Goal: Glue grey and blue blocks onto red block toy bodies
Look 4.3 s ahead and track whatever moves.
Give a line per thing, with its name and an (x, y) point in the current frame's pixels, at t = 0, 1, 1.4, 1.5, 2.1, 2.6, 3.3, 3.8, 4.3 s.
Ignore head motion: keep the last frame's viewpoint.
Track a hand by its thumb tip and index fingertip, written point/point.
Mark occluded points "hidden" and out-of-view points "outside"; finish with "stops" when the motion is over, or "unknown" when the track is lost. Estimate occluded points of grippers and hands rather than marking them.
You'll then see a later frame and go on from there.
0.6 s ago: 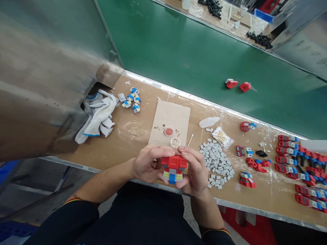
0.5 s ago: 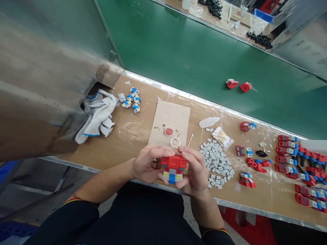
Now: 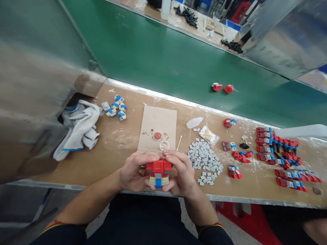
red block toy body with grey and blue block: (159, 174) (190, 194) (172, 192) (173, 198) (167, 199) (171, 188) (174, 190) stops
red block toy body with blue windows: (235, 172) (235, 172) (235, 172) (235, 172) (239, 173) (241, 182) (263, 203) (262, 194) (258, 191)
left hand: (156, 189)/(161, 156) (190, 210)/(192, 178) (157, 222)/(177, 182) (156, 192)/(174, 186) (168, 183)/(168, 191) (176, 178)/(172, 184) (179, 181)/(175, 186) stops
right hand: (163, 193)/(165, 153) (214, 184)/(190, 182) (177, 176)/(165, 176) unknown

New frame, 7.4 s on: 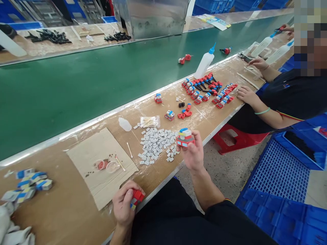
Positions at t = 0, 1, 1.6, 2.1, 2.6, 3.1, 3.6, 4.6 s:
red block toy body with blue windows: (185, 138) (180, 141) (180, 145) (180, 148) (185, 146) (191, 142) (192, 142) (178, 153)
right hand: (185, 142)/(185, 136) (188, 147)/(182, 131) (174, 158)/(184, 138) (172, 163)/(185, 141) (196, 152)/(184, 137) (198, 132)/(179, 133) (198, 133)/(180, 131) (169, 169)/(173, 143)

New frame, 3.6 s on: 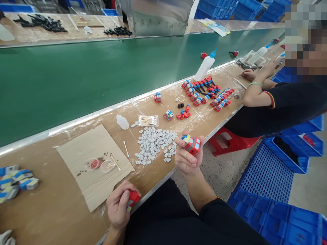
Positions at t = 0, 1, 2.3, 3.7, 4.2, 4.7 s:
red block toy body with grey and blue block: (133, 199) (132, 200) (116, 212) (121, 223) (122, 198) (130, 193)
red block toy body with blue windows: (191, 144) (177, 154) (183, 136) stops
left hand: (128, 189)/(136, 193) (128, 189)/(136, 193) (102, 197)/(123, 199) outside/(124, 209) (103, 182)/(128, 189) (115, 185)/(139, 186)
right hand: (198, 134)/(180, 132) (169, 169)/(173, 144) (179, 141)/(183, 128) (132, 203)/(124, 214) (122, 208)/(104, 203) (133, 219)/(126, 184)

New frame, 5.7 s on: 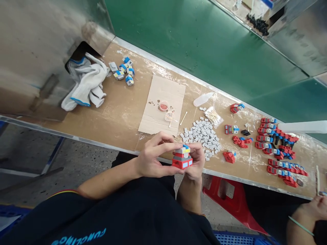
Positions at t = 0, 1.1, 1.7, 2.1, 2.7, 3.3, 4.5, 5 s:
red block toy body with grey and blue block: (182, 157) (180, 160) (179, 164) (183, 165) (183, 157) (195, 150) (256, 72) (237, 84)
left hand: (185, 175)/(184, 147) (178, 172)/(180, 149) (176, 176)/(181, 152) (175, 178)/(180, 153) (165, 168)/(171, 148) (175, 151)/(183, 147) unknown
right hand: (180, 175)/(185, 148) (179, 177)/(186, 149) (176, 182)/(184, 154) (174, 177)/(184, 155) (164, 171)/(177, 147) (175, 164)/(180, 140) (243, 72)/(247, 72) (241, 76)/(247, 76)

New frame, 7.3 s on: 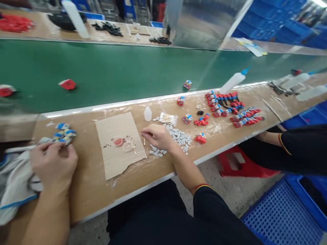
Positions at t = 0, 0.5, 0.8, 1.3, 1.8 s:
red block toy body with blue windows: (201, 138) (202, 139) (206, 137) (161, 171) (153, 178)
right hand: (141, 135)/(140, 137) (197, 139)/(205, 136) (204, 136)/(203, 134) (167, 172)/(161, 155) (158, 184)/(158, 169)

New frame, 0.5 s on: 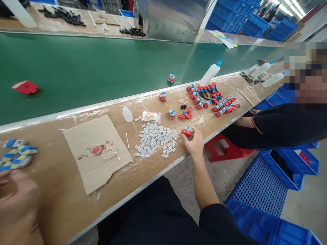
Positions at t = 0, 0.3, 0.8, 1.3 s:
red block toy body with blue windows: (188, 132) (191, 130) (145, 173) (135, 184)
right hand: (183, 133)/(190, 128) (189, 129)/(189, 127) (153, 172)/(146, 156) (144, 187)/(143, 171)

